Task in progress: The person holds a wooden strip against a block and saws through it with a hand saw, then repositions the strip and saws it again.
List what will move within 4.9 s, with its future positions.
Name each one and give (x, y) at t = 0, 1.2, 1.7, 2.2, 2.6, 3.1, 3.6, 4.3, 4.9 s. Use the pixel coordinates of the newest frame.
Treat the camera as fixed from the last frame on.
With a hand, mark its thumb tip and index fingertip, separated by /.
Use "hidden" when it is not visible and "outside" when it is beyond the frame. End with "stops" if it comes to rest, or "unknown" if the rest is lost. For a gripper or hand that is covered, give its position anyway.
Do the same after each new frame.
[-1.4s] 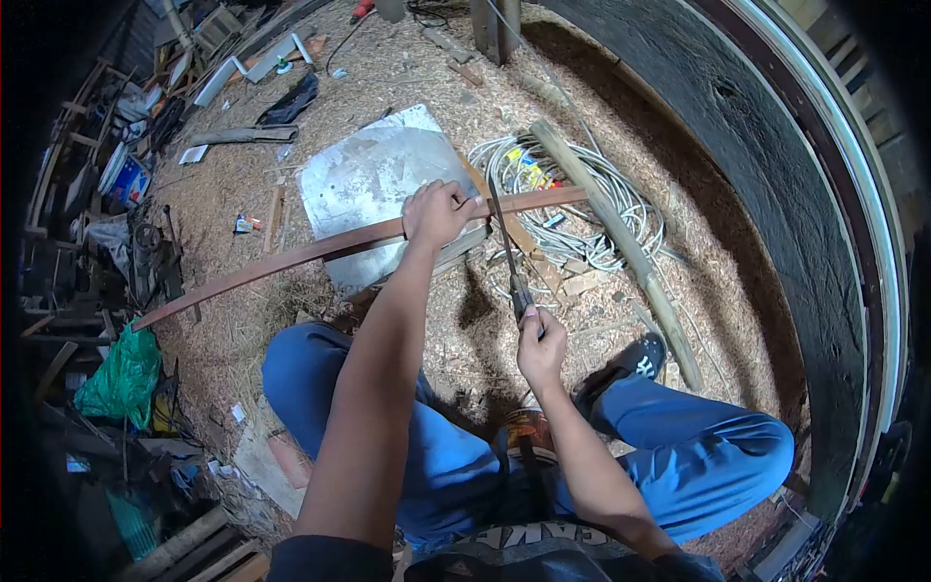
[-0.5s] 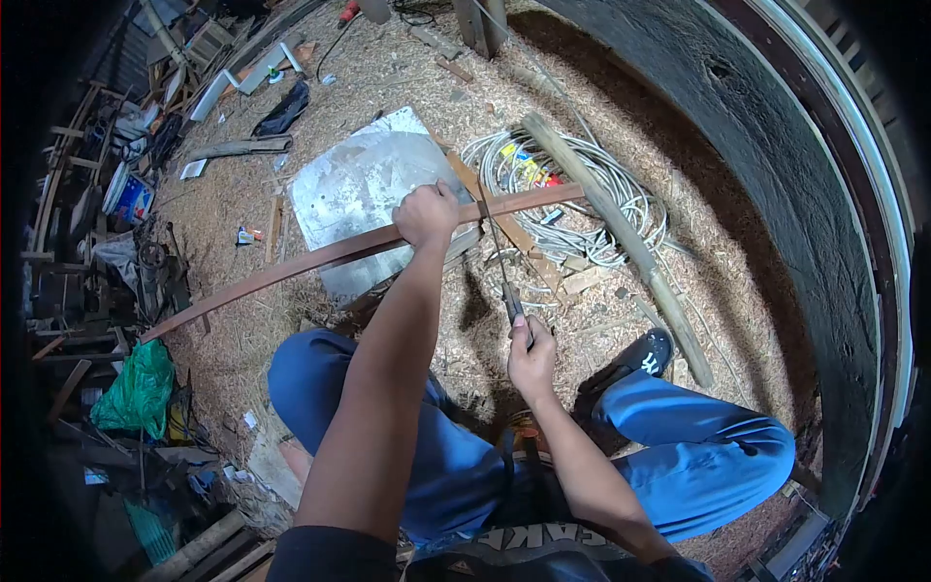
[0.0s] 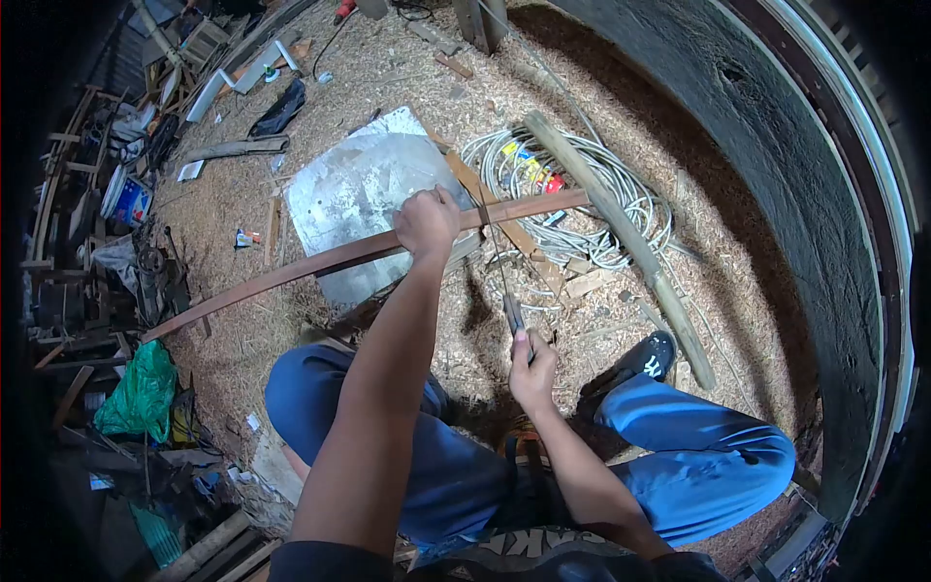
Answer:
left hand: (442, 183)/(434, 202) (437, 183)/(431, 202) (439, 183)/(435, 200) (471, 218)/(465, 202) (475, 229)/(477, 214) (472, 223)/(465, 213) (476, 221)/(465, 210) (464, 197)/(450, 209) (451, 187)/(442, 208)
right hand: (521, 327)/(517, 349) (518, 322)/(513, 340) (528, 310)/(520, 335) (521, 324)/(540, 289) (524, 329)/(537, 298) (519, 330)/(526, 299) (525, 330)/(530, 302) (523, 329)/(529, 301) (524, 313)/(528, 290)

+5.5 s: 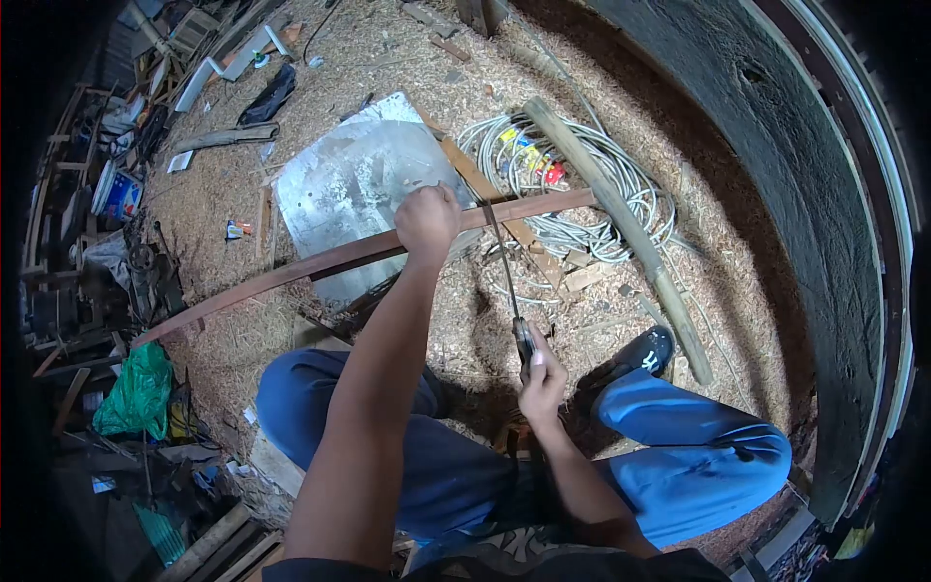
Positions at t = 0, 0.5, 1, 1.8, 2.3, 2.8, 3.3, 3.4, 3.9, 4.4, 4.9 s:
hand saw: (512, 291) (502, 276) (503, 261) (505, 259) (504, 253) (511, 272) (514, 288) (507, 268) (505, 249) (506, 253) (514, 279)
right hand: (533, 344)/(531, 320) (526, 324)/(522, 297) (512, 311)/(522, 288) (517, 308)/(527, 284) (517, 300)/(523, 278) (525, 320)/(530, 295) (527, 332)/(530, 309) (524, 315)/(525, 296) (523, 297)/(525, 278) (524, 304)/(526, 282) (528, 324)/(532, 303)

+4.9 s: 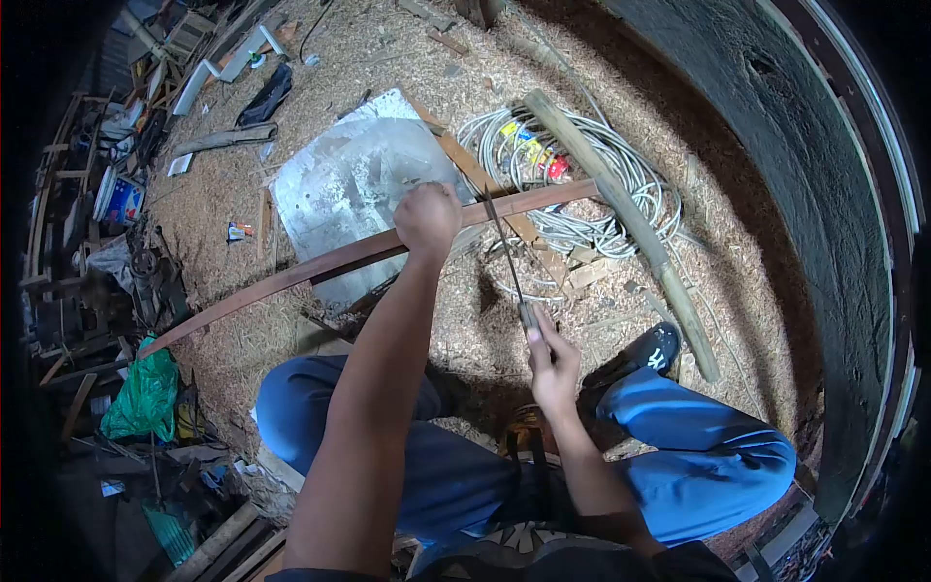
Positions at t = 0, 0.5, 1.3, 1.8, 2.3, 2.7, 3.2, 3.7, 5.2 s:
hand saw: (515, 279) (516, 282) (502, 253) (505, 251) (506, 251) (506, 251) (507, 259) (512, 274) (505, 247)
left hand: (444, 180)/(437, 196) (445, 180)/(439, 198) (477, 222)/(471, 204) (476, 226)/(477, 214) (475, 221)/(473, 215) stops
right hand: (530, 326)/(534, 303) (530, 331)/(534, 308) (518, 301)/(521, 277) (524, 298)/(526, 275) (522, 296)/(529, 270) (520, 298)/(525, 275) (521, 305)/(524, 279) (526, 320)/(528, 298) (522, 289)/(525, 265)

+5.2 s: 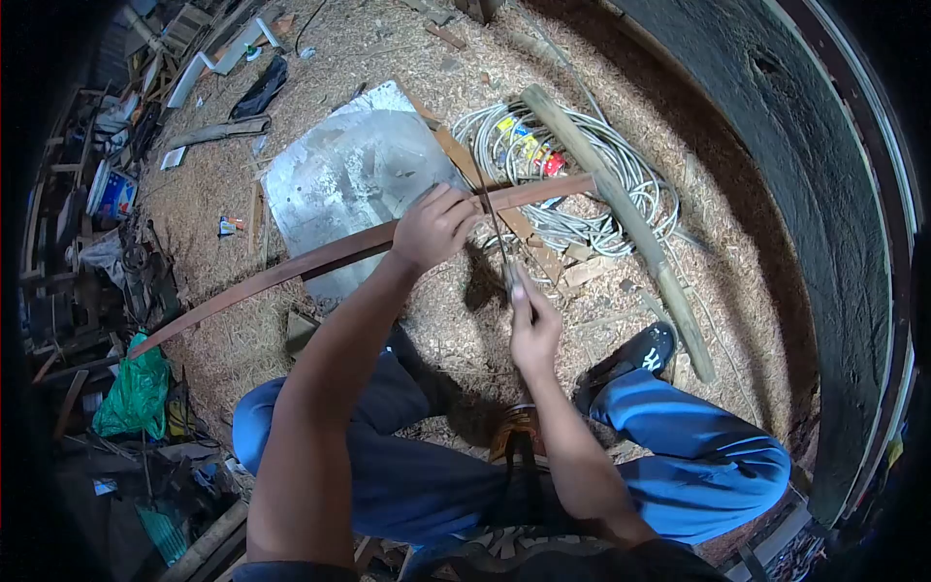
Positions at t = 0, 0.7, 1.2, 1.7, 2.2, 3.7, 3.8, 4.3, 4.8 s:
hand saw: (500, 243) (509, 282) (502, 264) (498, 231) (498, 232) (515, 285) (509, 260) (501, 233) (501, 236)
right hand: (518, 286)/(521, 262) (526, 329)/(525, 308) (518, 308)/(518, 285) (522, 275)/(520, 258) (522, 276)/(520, 262) (531, 323)/(531, 306) (530, 306)/(530, 291) (520, 277)/(519, 264) (522, 283)/(519, 261)

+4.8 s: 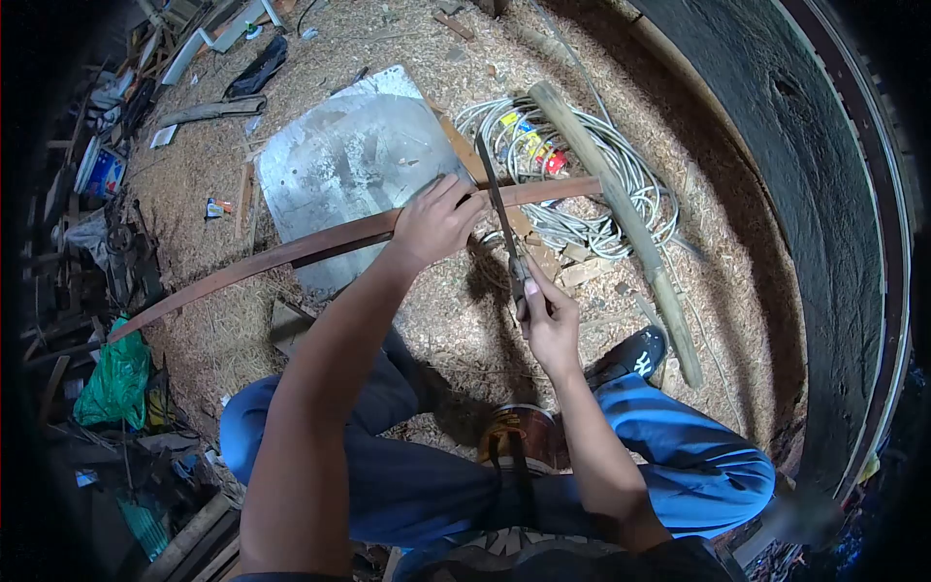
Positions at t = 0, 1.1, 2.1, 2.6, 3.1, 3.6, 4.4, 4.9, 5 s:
long reddish wooden strip: (352, 230) (352, 229) (358, 228) (364, 225) (363, 226) (363, 227) (341, 240) (326, 246) (324, 248)
hand saw: (506, 233) (515, 278) (512, 252) (527, 242) (511, 251) (512, 254) (511, 237) (515, 249) (518, 266)
right hand: (526, 281)/(523, 259) (532, 321)/(533, 303) (526, 295)/(524, 279) (555, 289)/(556, 259) (525, 298)/(524, 275) (528, 298)/(528, 273) (530, 282)/(531, 260) (532, 300)/(530, 282) (534, 315)/(536, 293)

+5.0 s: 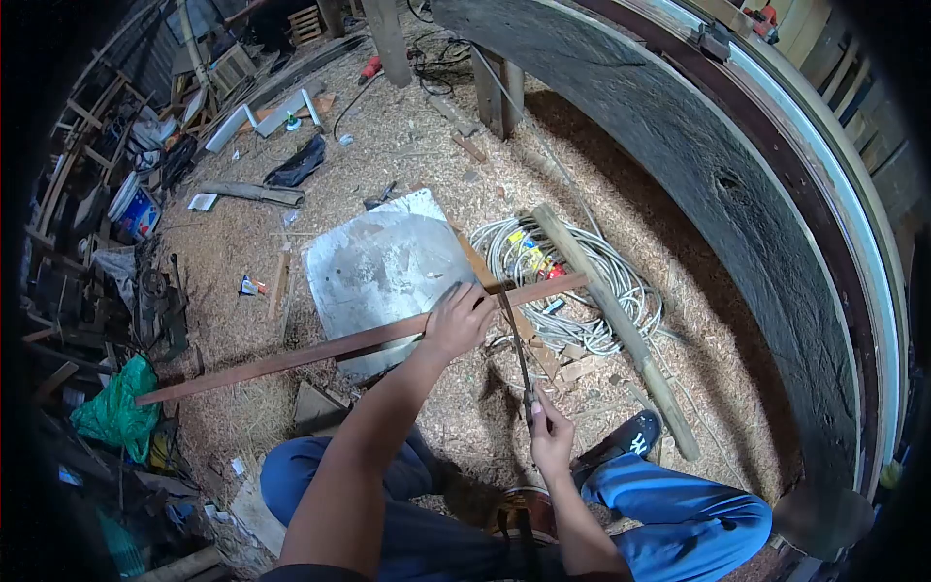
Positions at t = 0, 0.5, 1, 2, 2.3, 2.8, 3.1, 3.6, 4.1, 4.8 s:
long reddish wooden strip: (365, 339) (366, 339) (368, 338) (376, 332) (378, 333) (381, 331) (380, 331) (378, 330) (379, 322) (384, 320)
hand saw: (522, 362) (521, 358) (519, 349) (519, 347) (519, 344) (520, 359) (520, 354) (522, 363) (517, 358) (515, 338)
left hand: (491, 308)/(489, 302) (491, 307)/(490, 301) (491, 306)/(491, 299) (480, 271)/(470, 284) stops
right hand: (535, 401)/(537, 383) (535, 394)/(534, 380) (535, 374)/(534, 358) (522, 401)/(545, 383) (528, 390)/(533, 401) (544, 407)/(534, 430) (543, 399)/(534, 419) (547, 410)/(538, 432) (538, 406)/(530, 428) (533, 383)/(525, 409)

